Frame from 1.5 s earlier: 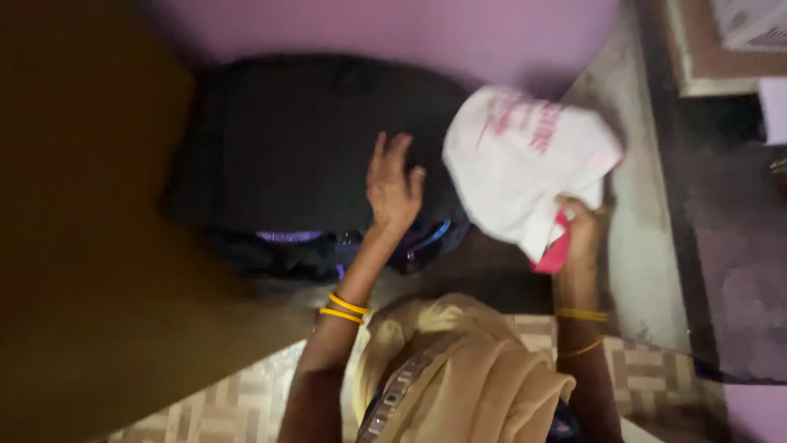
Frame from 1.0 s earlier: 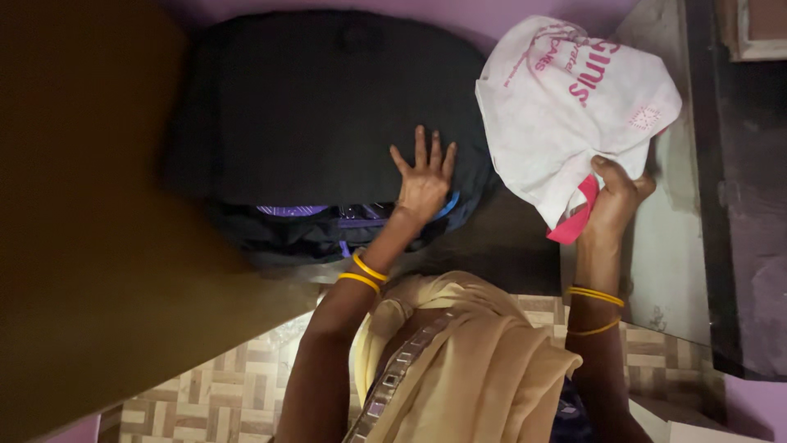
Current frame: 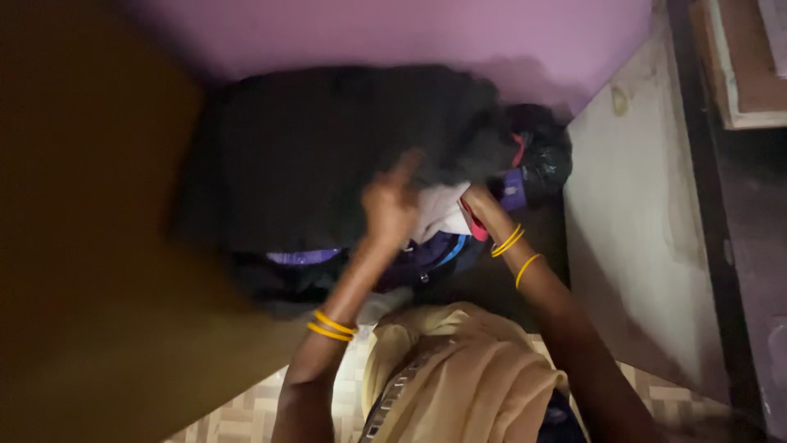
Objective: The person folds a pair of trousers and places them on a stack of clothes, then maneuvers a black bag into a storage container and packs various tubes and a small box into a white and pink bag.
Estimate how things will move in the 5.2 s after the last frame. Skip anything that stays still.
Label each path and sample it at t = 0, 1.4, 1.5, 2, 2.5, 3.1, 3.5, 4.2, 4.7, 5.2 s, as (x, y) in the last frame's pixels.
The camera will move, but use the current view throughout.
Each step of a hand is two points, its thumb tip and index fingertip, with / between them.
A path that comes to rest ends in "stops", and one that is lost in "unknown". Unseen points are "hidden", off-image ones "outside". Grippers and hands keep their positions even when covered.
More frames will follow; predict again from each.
flat black bag: (338, 154) (365, 159) (365, 159) (355, 152) (344, 165) (365, 166) stops
left hand: (407, 185)/(410, 157) (450, 236)/(462, 183) (432, 228)/(462, 189) (422, 227)/(441, 194) (303, 177)/(254, 134) (298, 173)/(258, 145) (279, 172)/(243, 141) outside outside outside
right hand: (457, 178)/(451, 169) (490, 252)/(490, 247) (506, 247)/(505, 242) (506, 131)/(506, 122) (512, 132)/(516, 132) (460, 153)/(481, 129) (499, 183)/(529, 157) outside outside outside

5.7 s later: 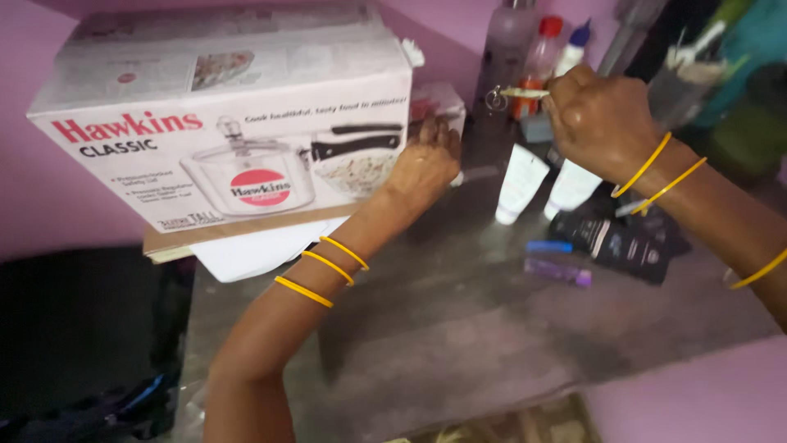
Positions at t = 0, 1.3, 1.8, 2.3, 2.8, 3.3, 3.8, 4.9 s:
keychain with cream-colored stick: (516, 94) (498, 67) (484, 69) (487, 63) (483, 61) (484, 78) (477, 91) (440, 103)
left hand: (446, 155)/(447, 128) (432, 142)/(430, 120) (450, 130)/(440, 110) (426, 134)/(426, 117) (430, 132)/(428, 107) (426, 129)/(424, 108) (444, 134)/(440, 107) (444, 142)/(442, 104)
right hand: (549, 100)/(562, 98) (523, 64)/(540, 60) (509, 66)/(521, 62) (511, 63)/(526, 60) (509, 61)/(524, 60) (508, 73)/(521, 70) (492, 79)/(499, 79) (458, 107)/(445, 91)

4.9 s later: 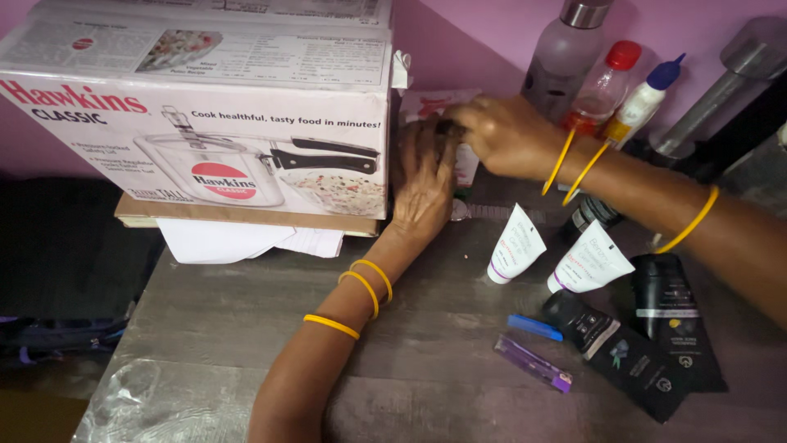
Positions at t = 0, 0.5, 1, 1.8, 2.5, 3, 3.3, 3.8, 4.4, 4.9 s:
long gray case: (578, 182) (578, 182) (578, 182) (578, 182) (625, 186) (595, 177) (587, 181) (549, 187) (541, 189) (541, 189)
left hand: (448, 169)/(451, 128) (451, 181)/(449, 138) (469, 187)/(455, 133) (510, 230)/(514, 166) (566, 328)/(601, 283) (562, 338)/(598, 291) (568, 341)/(606, 298) (571, 337)/(607, 297) (557, 332)/(595, 292) (556, 326)/(593, 291)
right hand: (466, 136)/(454, 114) (457, 143)/(455, 119) (467, 134)/(474, 121) (776, 327)/outside (642, 193)/(646, 187) (622, 193)/(619, 188) (611, 196)/(606, 188) (586, 191)/(580, 176) (639, 183)/(649, 179) (684, 234)/(686, 227)

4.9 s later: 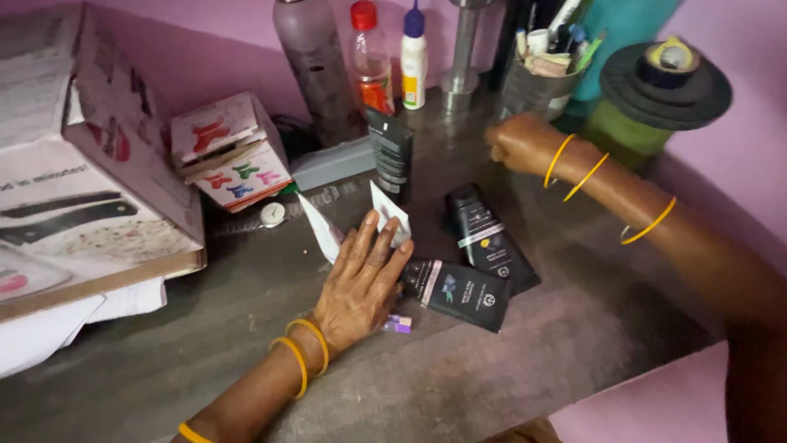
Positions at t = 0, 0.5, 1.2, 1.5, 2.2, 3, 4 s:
black tube with white text: (392, 153) (392, 153) (392, 153) (392, 153) (428, 86) (408, 83) (408, 83)
black tube with yellow mark: (487, 239) (487, 239) (487, 239) (487, 239) (487, 239) (487, 239) (508, 212)
left hand: (396, 283)/(405, 242) (392, 279)/(404, 240) (397, 277)/(410, 238) (398, 276)/(408, 238) (393, 281)/(405, 244) (393, 281)/(408, 246) (433, 317)/(451, 274)
right hand: (499, 156)/(498, 149) (633, 194)/(643, 183) (444, 181)/(434, 173) (447, 179)/(445, 151) (445, 66)/(454, 66) (459, 130)/(464, 114) (513, 219)/(525, 173)

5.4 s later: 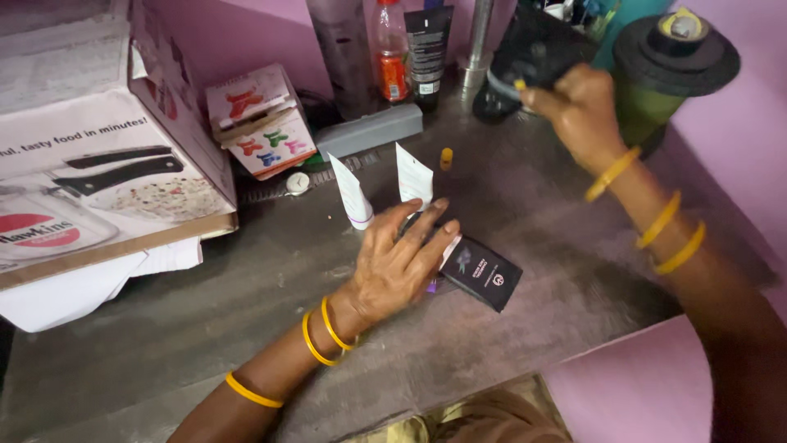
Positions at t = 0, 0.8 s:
black tube with yellow mark: (526, 71) (469, 54)
left hand: (435, 251)/(446, 214) (381, 202)/(308, 144)
right hand: (525, 96)/(554, 115) (471, 78)/(479, 69)

